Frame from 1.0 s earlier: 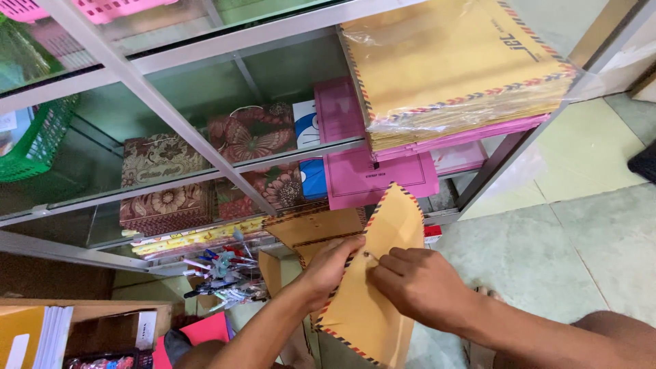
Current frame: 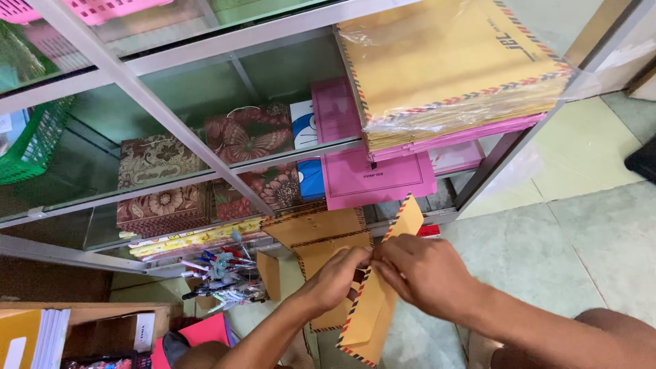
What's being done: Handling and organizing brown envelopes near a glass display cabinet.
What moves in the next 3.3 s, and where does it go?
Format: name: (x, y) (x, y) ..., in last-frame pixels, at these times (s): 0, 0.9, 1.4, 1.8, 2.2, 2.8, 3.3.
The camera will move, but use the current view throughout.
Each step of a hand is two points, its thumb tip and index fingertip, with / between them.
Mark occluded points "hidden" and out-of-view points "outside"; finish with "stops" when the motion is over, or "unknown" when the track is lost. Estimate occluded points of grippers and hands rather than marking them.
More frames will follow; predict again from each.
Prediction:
brown envelope with striped airmail border: (381, 287) (373, 279) (371, 287) (380, 246) (385, 219) (378, 246) (391, 216)
left hand: (362, 257)/(371, 260) (370, 248)/(354, 271) (367, 256)/(354, 272) (335, 244)/(340, 234) (328, 222)/(301, 191) (346, 260)/(364, 231) (335, 243)/(353, 214)
right hand: (377, 268)/(384, 258) (388, 262)/(389, 251) (404, 236)/(393, 202) (415, 218)/(414, 192) (418, 233)/(410, 218) (419, 230)/(424, 211) (466, 178)/(458, 183)

